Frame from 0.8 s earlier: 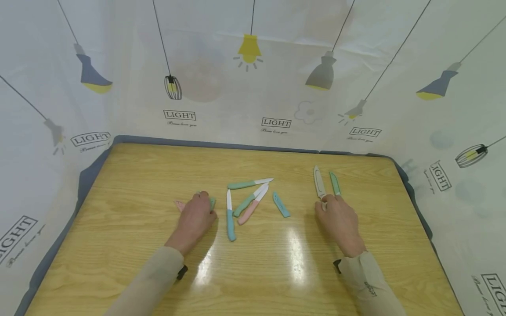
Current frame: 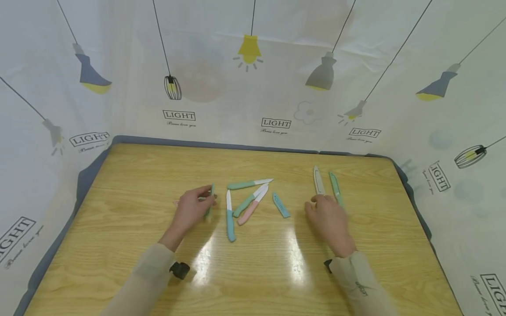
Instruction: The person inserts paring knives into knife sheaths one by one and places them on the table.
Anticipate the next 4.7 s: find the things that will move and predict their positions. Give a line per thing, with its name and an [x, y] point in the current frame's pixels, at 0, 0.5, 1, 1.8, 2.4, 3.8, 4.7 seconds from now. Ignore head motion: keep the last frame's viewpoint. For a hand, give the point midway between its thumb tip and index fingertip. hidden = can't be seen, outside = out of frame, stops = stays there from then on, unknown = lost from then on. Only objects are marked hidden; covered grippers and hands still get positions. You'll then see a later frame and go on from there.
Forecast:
mint green knife sheath: [211, 200] [215, 197] [213, 198] [202, 196] [195, 200] [201, 197] [210, 196]
left hand: [216, 189] [219, 188] [216, 189] [208, 186] [199, 186] [207, 187] [215, 187]
right hand: [308, 200] [287, 200] [267, 197] [244, 190] [241, 184] [250, 177] [258, 179]

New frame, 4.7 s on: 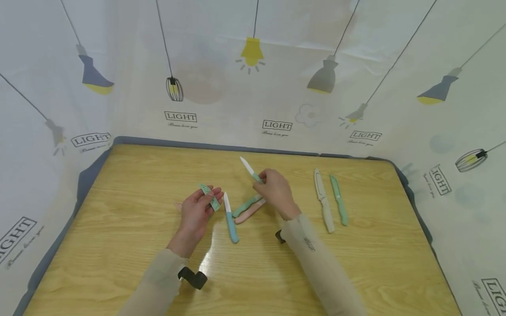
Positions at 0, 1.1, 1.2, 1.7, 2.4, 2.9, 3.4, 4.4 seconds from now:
mint green knife sheath: [210, 197] [226, 195] [226, 195] [229, 195] [232, 194] [233, 194] stops
mint green paring knife: [255, 176] [265, 194] [264, 196] [264, 213] [262, 219] [260, 222] [256, 221] [255, 220]
left hand: [216, 188] [230, 184] [230, 185] [233, 184] [236, 184] [237, 184] [238, 183] [241, 185]
right hand: [258, 181] [267, 196] [266, 199] [266, 214] [263, 219] [259, 221] [255, 222] [254, 220]

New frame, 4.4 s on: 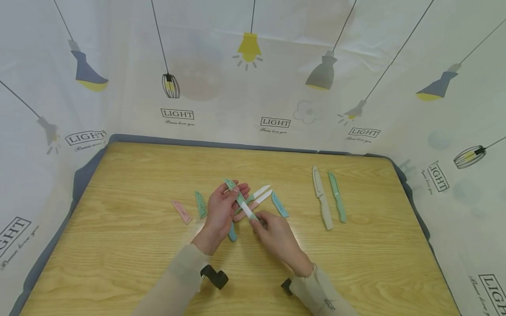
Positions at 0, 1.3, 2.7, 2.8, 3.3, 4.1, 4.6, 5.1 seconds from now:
mint green knife sheath: [235, 192] [236, 193] [242, 196] [242, 196] [244, 197] [267, 192] [291, 184] [303, 180]
mint green paring knife: [254, 219] [253, 216] [253, 213] [253, 213] [254, 212] [275, 208] [296, 199] [306, 193]
left hand: [240, 183] [241, 184] [246, 186] [246, 187] [249, 188] [250, 192] [236, 191] [227, 190]
right hand: [252, 218] [253, 218] [252, 212] [252, 212] [254, 212] [276, 209] [295, 199] [305, 198]

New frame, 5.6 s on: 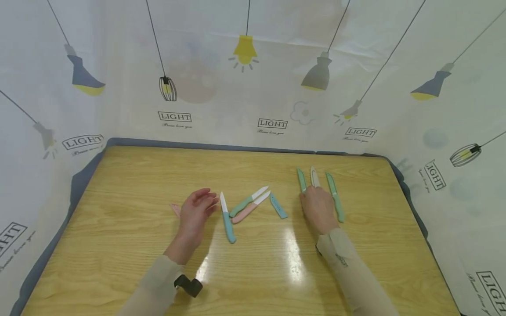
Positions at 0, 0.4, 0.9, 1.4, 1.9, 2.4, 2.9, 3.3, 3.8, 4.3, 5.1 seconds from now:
mint green knife sheath: [199, 206] [199, 206] [199, 206] [199, 206] [199, 206] [201, 203] [204, 199] [206, 196] [202, 196] [206, 192] [208, 197]
left hand: [214, 192] [204, 187] [189, 182] [182, 182] [197, 187] [205, 192] [206, 197] [206, 198] [207, 193] [211, 189] [211, 187]
right hand: [303, 196] [302, 196] [302, 193] [298, 195] [298, 198] [297, 200] [296, 200] [295, 200] [292, 201] [288, 202] [276, 201]

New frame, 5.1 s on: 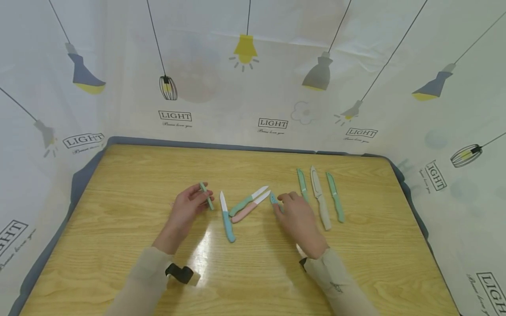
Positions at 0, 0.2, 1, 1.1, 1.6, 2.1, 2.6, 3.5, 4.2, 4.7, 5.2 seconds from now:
mint green knife sheath: [207, 197] [207, 197] [204, 200] [204, 200] [202, 199] [203, 200] [204, 201] [206, 200] [210, 199] [216, 200] [224, 198]
mint green paring knife: [249, 199] [249, 199] [248, 199] [248, 199] [246, 188] [246, 181] [246, 182] [245, 181] [244, 175] [249, 177] [254, 190]
left hand: [211, 186] [211, 188] [209, 190] [209, 190] [208, 190] [208, 190] [209, 191] [211, 190] [215, 190] [221, 191] [228, 188]
right hand: [276, 201] [265, 201] [241, 201] [241, 202] [241, 195] [244, 185] [245, 185] [246, 184] [246, 180] [251, 182] [255, 191]

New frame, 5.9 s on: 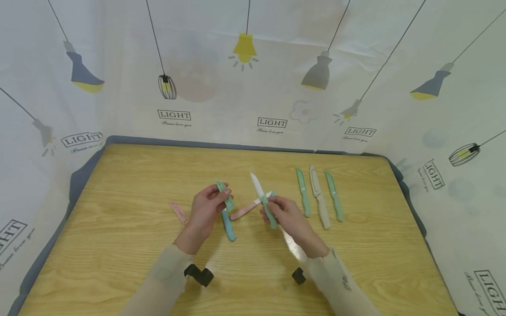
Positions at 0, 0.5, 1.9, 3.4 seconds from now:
mint green paring knife: [263, 199] [265, 208] [261, 218] [256, 213]
right hand: [265, 201] [266, 210] [263, 220] [257, 215]

